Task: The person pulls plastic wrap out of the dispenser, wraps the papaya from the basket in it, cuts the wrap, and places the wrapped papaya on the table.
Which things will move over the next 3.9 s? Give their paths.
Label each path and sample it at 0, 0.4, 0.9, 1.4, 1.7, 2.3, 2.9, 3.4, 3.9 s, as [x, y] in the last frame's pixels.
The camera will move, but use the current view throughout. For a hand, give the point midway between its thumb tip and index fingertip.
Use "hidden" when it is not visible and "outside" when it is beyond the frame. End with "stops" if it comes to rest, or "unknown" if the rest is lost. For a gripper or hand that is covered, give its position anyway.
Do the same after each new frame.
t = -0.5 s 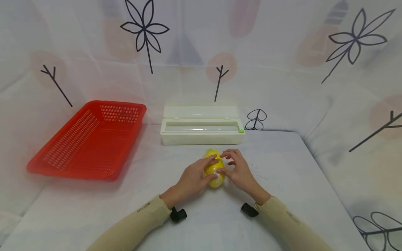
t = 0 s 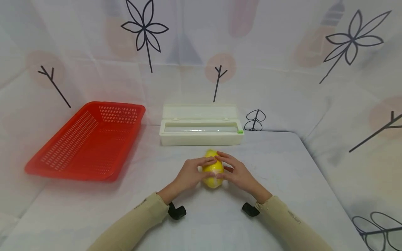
left hand: [222, 167] [222, 167] [213, 161] [211, 165] [212, 164] [206, 162] [207, 163] [210, 162] unknown
right hand: [221, 166] [221, 166] [222, 167] [228, 169] [230, 169] [227, 165] stops

